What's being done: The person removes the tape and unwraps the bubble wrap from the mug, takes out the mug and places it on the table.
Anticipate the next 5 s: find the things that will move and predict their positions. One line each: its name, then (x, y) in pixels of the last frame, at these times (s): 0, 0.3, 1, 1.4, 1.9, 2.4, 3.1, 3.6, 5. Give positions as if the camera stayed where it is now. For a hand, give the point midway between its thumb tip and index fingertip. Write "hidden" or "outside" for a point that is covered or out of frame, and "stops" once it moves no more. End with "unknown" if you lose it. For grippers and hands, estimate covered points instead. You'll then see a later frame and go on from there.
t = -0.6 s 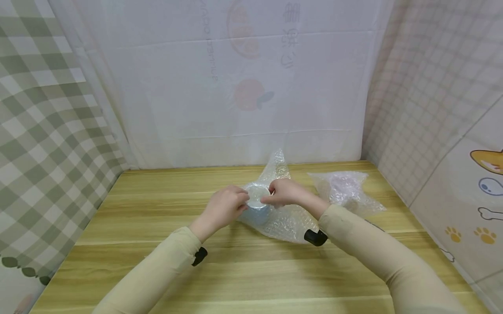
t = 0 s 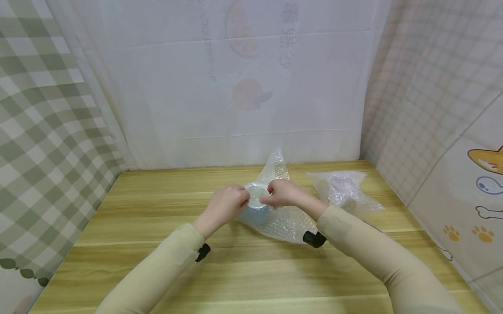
left hand: (249, 204) (250, 200) (238, 181) (231, 179) (220, 177) (207, 176) (252, 197) (255, 208) (255, 208)

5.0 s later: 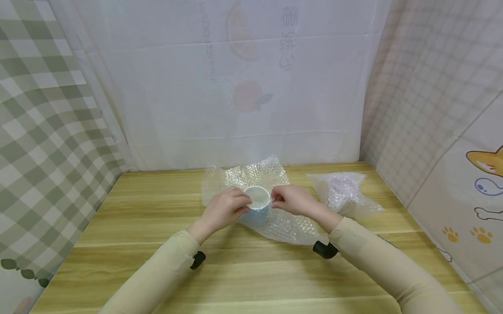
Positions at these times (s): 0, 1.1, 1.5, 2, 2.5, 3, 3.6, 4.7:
left hand: (255, 209) (254, 209) (248, 205) (242, 197) (243, 195) (244, 194) (262, 204) (246, 203)
right hand: (277, 206) (275, 191) (267, 194) (263, 195) (260, 194) stops

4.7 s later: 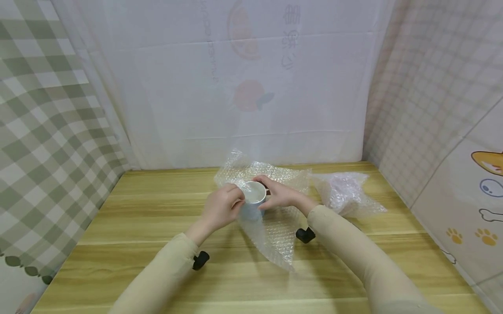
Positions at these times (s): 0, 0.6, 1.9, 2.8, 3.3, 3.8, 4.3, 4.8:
clear bubble wrap sheet: (265, 212) (261, 214) (256, 220) (252, 222) stops
left hand: (247, 202) (222, 216) (222, 211) (206, 228) (206, 230) (226, 207) (239, 195) (245, 197)

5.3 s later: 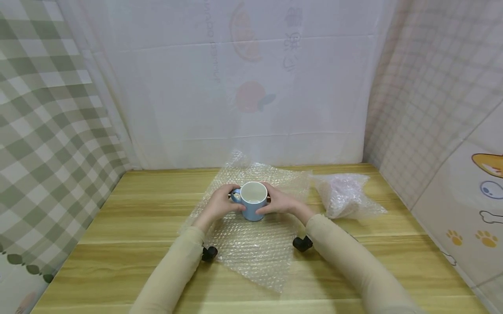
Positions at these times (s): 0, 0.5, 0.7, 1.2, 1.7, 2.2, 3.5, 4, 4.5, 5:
light blue mug: (253, 201) (253, 202) (253, 202) (253, 203) (253, 203) (255, 203) (251, 196) (246, 192) (241, 190) (240, 191)
left hand: (248, 200) (247, 204) (245, 203) (244, 200) (243, 200) (244, 200) (239, 195) (234, 191) (230, 191) (229, 193)
right hand: (260, 200) (260, 201) (260, 202) (260, 202) (260, 203) (261, 202) (258, 195) (255, 188) (251, 186) (249, 187)

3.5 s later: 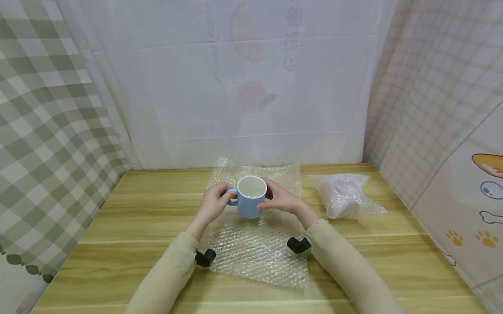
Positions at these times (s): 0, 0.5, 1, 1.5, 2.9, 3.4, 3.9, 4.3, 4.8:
light blue mug: (251, 196) (246, 192) (241, 190) (240, 190) (238, 191) (231, 189) (202, 183) (182, 186) (163, 185)
left hand: (239, 195) (234, 191) (230, 191) (229, 193) (234, 200) (229, 200) (199, 195) (180, 197) (164, 196)
right hand: (258, 195) (255, 188) (251, 186) (249, 187) (243, 190) (239, 188) (252, 196) (265, 205) (277, 209)

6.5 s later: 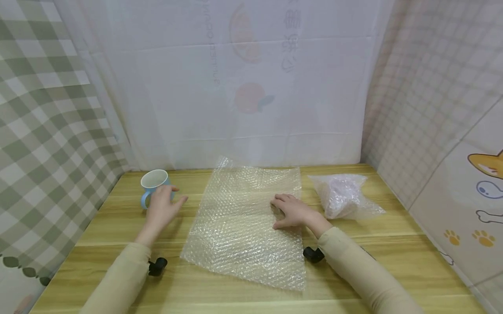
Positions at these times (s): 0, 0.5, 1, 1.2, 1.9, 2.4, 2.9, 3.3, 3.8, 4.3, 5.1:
left hand: (184, 194) (206, 214) (205, 222) (206, 226) (208, 227) (209, 226) (209, 224) (212, 218) (247, 197) (284, 202) (325, 211)

